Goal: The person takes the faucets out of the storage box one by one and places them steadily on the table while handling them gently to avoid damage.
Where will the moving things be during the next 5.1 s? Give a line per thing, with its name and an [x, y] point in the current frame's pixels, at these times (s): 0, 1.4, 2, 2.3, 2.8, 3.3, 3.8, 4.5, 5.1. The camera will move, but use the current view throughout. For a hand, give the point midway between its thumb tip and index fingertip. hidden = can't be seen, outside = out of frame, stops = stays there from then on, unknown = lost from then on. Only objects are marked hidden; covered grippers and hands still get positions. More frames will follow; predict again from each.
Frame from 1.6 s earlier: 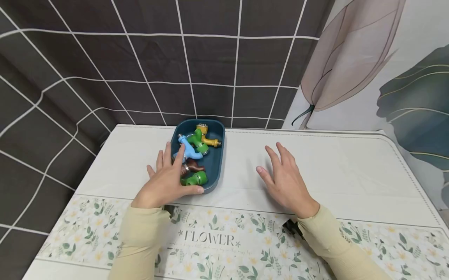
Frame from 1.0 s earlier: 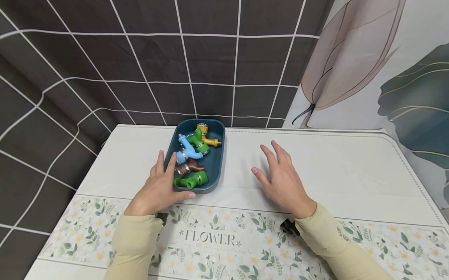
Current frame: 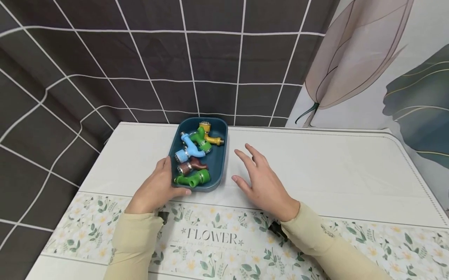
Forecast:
right hand: [237, 164] [205, 177] [201, 181] [201, 183] [197, 186] [194, 187] [196, 187] [201, 181] [203, 180]

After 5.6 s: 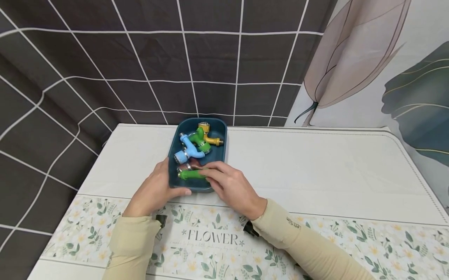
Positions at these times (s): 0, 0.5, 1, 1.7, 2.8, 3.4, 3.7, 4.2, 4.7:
green faucet: [192, 174] [194, 170] [201, 161] [213, 154] [235, 145] [245, 142] [248, 142] [250, 143] [251, 146]
right hand: [204, 177] [207, 175] [215, 168] [226, 162] [245, 151] [251, 146] stops

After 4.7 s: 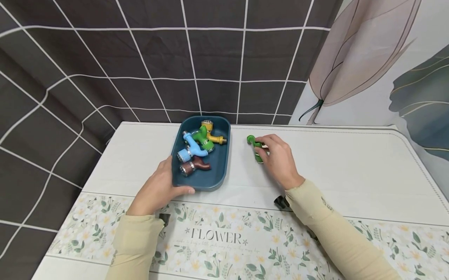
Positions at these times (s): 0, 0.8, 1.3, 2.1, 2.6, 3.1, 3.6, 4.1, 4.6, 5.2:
green faucet: [255, 145] [254, 143] [250, 145] [247, 146] stops
right hand: [258, 145] [254, 142] [254, 148] [253, 150] [250, 151] [248, 152] [248, 151] [249, 146] [241, 141] [230, 141]

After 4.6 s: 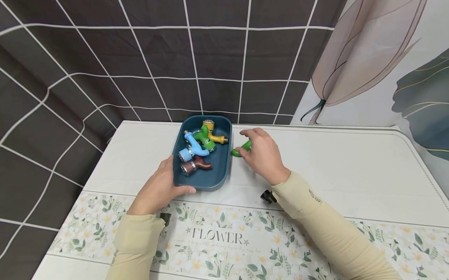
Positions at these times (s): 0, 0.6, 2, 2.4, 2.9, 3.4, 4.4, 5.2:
right hand: [242, 141] [232, 141] [207, 141] [202, 142] [199, 143] [198, 148] [201, 152] [201, 151]

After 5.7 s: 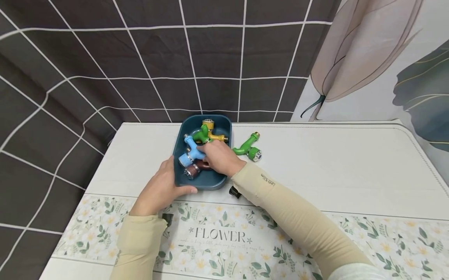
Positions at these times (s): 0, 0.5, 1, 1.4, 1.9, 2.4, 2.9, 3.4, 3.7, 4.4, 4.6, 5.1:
light blue faucet: [193, 152] [194, 150] [192, 151] [195, 149] [197, 146] [204, 144] [213, 141] [222, 138] [229, 138] [243, 137] [245, 138] [254, 138]
right hand: [201, 153] [202, 151] [202, 151] [205, 149] [207, 148] [215, 145] [224, 143] [233, 142] [240, 141] [254, 142] [257, 143] [265, 144]

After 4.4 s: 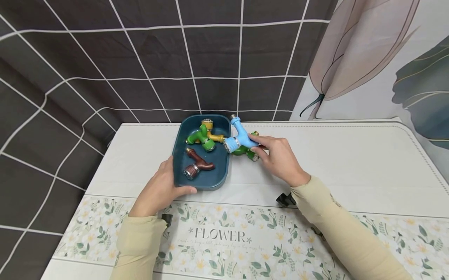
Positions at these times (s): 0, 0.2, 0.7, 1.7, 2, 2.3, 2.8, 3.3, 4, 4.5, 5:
light blue faucet: [241, 137] [243, 138] [253, 138] [272, 138] [275, 139] [278, 140] [282, 142] [281, 145] stops
right hand: [253, 141] [255, 142] [264, 143] [284, 144] [287, 145] [291, 145] [294, 147] [293, 149] stops

